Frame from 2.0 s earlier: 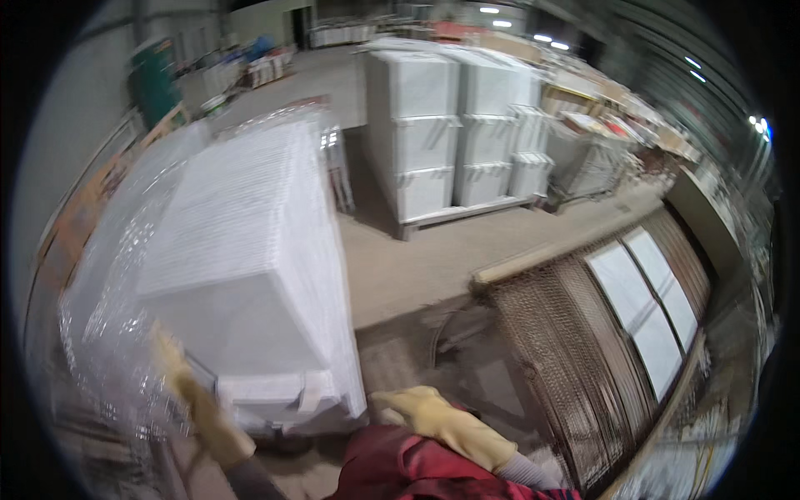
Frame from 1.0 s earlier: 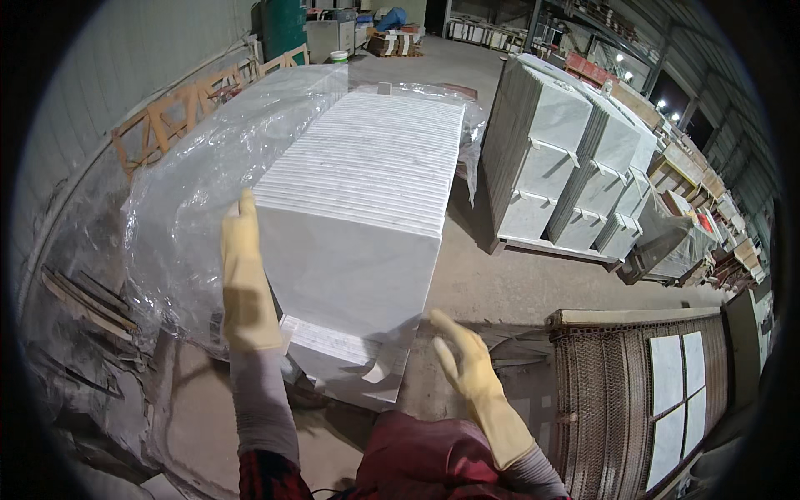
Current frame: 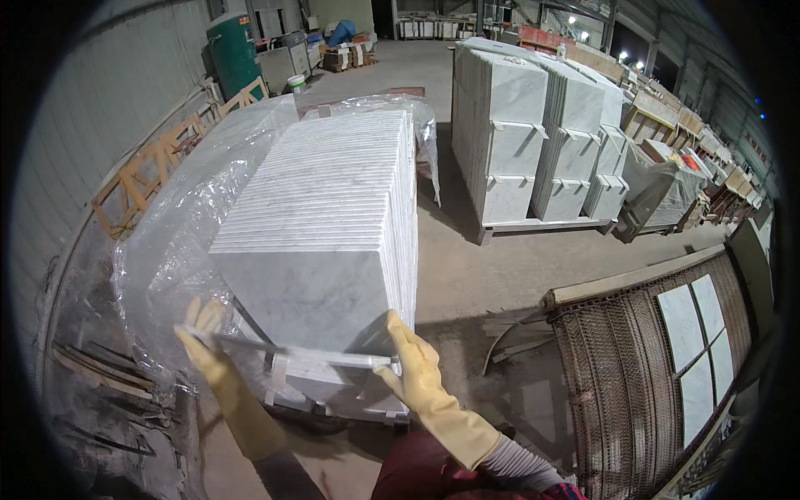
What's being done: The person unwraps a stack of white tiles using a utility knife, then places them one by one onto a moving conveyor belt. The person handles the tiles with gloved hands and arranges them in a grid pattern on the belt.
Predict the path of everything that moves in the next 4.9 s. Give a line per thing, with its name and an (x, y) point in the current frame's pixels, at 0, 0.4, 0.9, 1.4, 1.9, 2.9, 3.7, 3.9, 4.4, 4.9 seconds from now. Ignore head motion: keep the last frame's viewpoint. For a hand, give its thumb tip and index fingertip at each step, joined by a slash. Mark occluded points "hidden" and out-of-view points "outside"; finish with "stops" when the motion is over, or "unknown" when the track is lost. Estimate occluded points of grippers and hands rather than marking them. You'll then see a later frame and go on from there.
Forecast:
white marble tile: (298, 356) (305, 396) (458, 372) (606, 383) (625, 366) (643, 348) stops
white marble tile: (306, 297) (306, 297) (306, 297) (306, 297) (306, 297) (306, 297) (306, 297) (322, 300) (313, 321) (308, 377)
left hand: (180, 317)/(200, 299) (213, 351)/(222, 335) (389, 328)/(376, 308) (613, 338)/(600, 335) (610, 322)/(601, 326) (517, 336)/(520, 332) (224, 253)/(217, 251) (223, 239)/(219, 233) (229, 311)/(212, 289) (265, 369)/(263, 364)
right hand: (384, 362)/(392, 314) (379, 390)/(372, 364) (501, 405)/(498, 392) (617, 424)/(602, 418) (651, 397)/(639, 400) (687, 370)/(685, 365) (455, 407)/(446, 395) (426, 401)/(419, 387) (375, 349)/(382, 314) (403, 382)/(395, 364)

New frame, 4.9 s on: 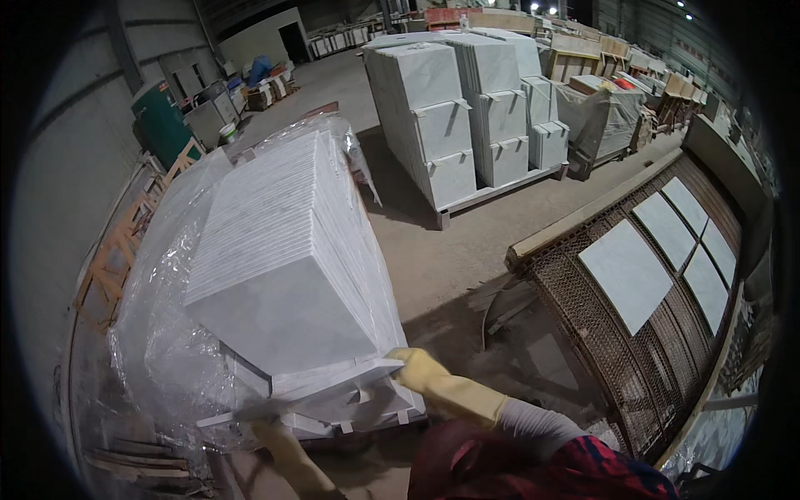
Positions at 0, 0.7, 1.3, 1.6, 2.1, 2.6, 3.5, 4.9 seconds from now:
white marble tile: (304, 397) (561, 346) (643, 357) (659, 352) (659, 363) (685, 329) stops
white marble tile: (281, 315) (281, 315) (281, 315) (281, 315) (281, 315) (281, 315) (281, 315) (277, 356)
left hand: (266, 403)/(264, 400) (538, 320)/(534, 330) (630, 311)/(623, 314) (651, 307)/(643, 307) (646, 292)/(650, 296) (486, 340)/(505, 370) (185, 298)/(187, 303) (219, 358)/(221, 347)
right hand: (394, 377)/(382, 362) (605, 387)/(604, 373) (679, 385)/(666, 392) (688, 384)/(677, 394) (686, 396)/(680, 399) (652, 349)/(646, 343) (491, 382)/(481, 378) (361, 357)/(353, 338)

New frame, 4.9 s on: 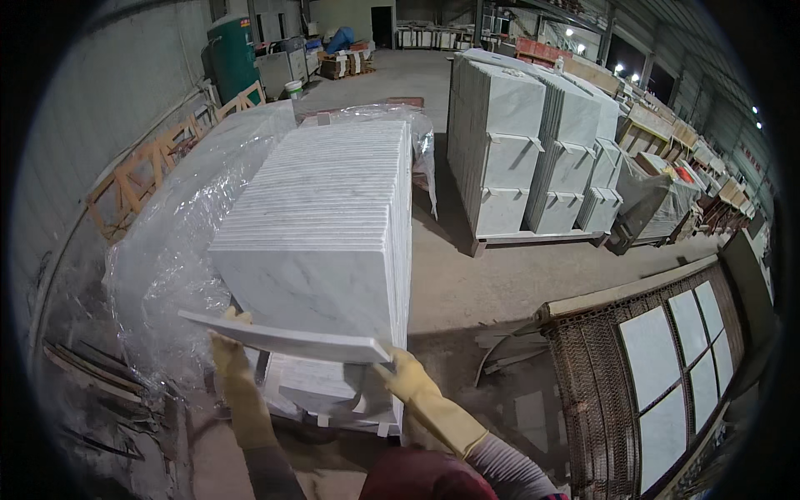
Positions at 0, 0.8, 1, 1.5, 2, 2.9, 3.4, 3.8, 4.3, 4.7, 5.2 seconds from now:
white marble tile: (288, 340) (509, 407) (567, 447) (591, 484) (596, 485) (620, 464) stops
white marble tile: (306, 291) (306, 291) (306, 291) (306, 291) (306, 291) (306, 291) (306, 291) (306, 291) (317, 306) (301, 332) (334, 378)
left hand: (225, 321)/(229, 309) (429, 378)/(438, 366) (559, 406)/(552, 402) (580, 443)/(571, 444) (583, 441)/(574, 443) (500, 391)/(507, 408) (293, 329)/(306, 314) (221, 243)/(214, 246) (222, 244)/(215, 249) (233, 328)/(239, 318) (258, 342)/(260, 330)
right hand: (374, 368)/(371, 345) (523, 459)/(529, 441) (544, 496)/(551, 482) outside outside (643, 499)/(645, 494) (556, 437)/(556, 422) (514, 426)/(510, 411) (475, 419)/(469, 399) (385, 362)/(384, 343) (410, 396)/(405, 387)

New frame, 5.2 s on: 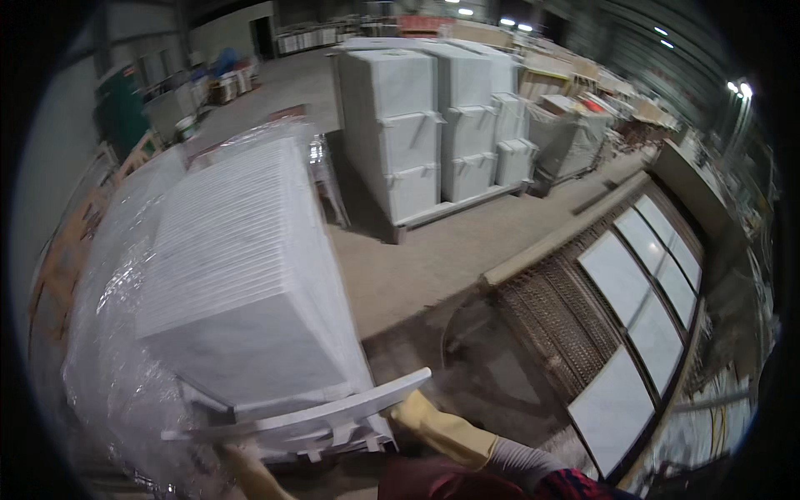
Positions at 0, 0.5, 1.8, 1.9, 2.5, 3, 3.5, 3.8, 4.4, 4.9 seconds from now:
white marble tile: (300, 421) (492, 349) (555, 330) (555, 332) (575, 311) stops
white marble tile: (244, 350) (244, 350) (244, 350) (244, 350) (244, 350) (244, 350) (255, 345) (251, 351) (243, 382) (298, 453)
left hand: (217, 413)/(214, 400) (457, 330)/(448, 323) (502, 316)/(499, 314) (499, 321)/(496, 319) (401, 384)/(408, 376) (157, 365)/(149, 354) (147, 318)/(146, 329) (145, 323)/(147, 325) (154, 395)/(151, 376) (239, 445)/(236, 427)
right hand: (378, 411)/(370, 403) (510, 409)/(509, 391) (584, 364)/(565, 378) (584, 365)/(566, 378) (619, 354)/(617, 350) (477, 373)/(466, 363) (421, 403)/(408, 391) (362, 397)/(349, 376) (326, 386)/(330, 366) (330, 409)/(324, 402)

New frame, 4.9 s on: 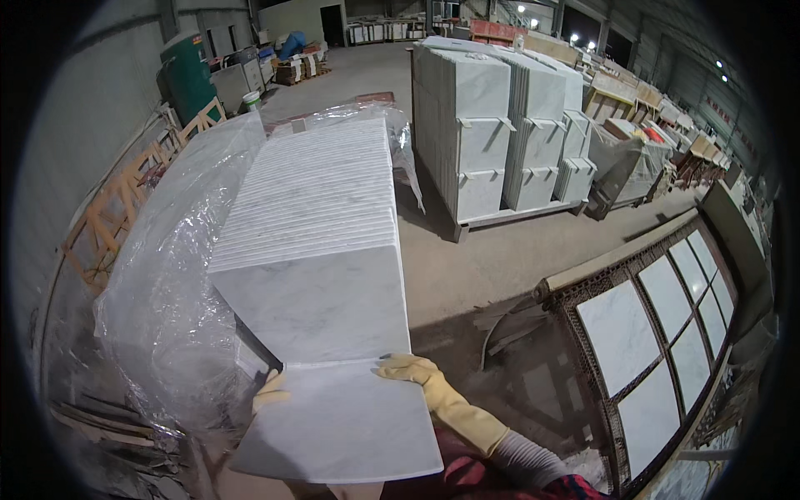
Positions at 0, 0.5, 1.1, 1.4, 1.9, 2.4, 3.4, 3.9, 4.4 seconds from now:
white marble tile: (338, 422) (447, 436) (548, 432) (545, 459) (548, 463) (554, 459) (551, 457) (556, 454) (554, 450)
left hand: (283, 404)/(284, 385) (388, 392)/(393, 382) (526, 408)/(532, 401) (531, 432)/(533, 428) (537, 437)/(534, 437) (534, 443)/(514, 454) (534, 435)/(516, 444) (541, 435)/(522, 442) (536, 431)/(518, 434)
right hand: (386, 381)/(381, 374) (516, 421)/(519, 409) (555, 490)/(565, 479) outside outside outside/(565, 499) outside outside outside

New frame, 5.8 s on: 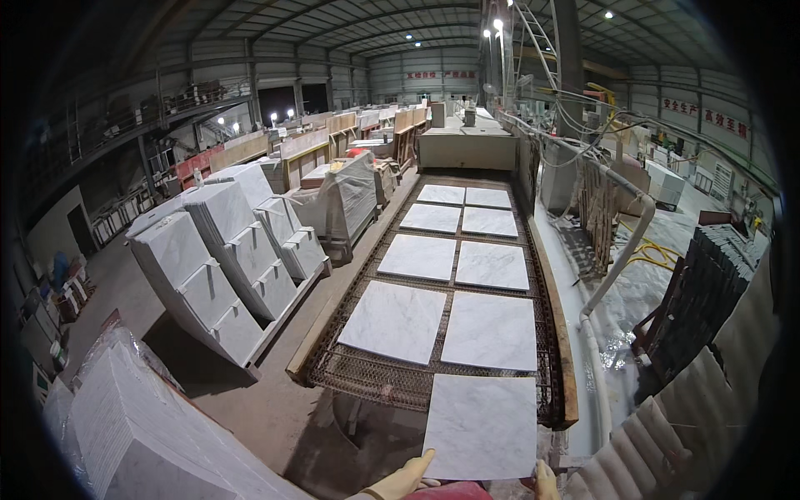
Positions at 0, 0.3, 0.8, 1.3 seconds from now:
right hand: (539, 462)/(529, 461) (528, 461)/(526, 454) (534, 456)/(524, 462) (532, 461)/(516, 470)

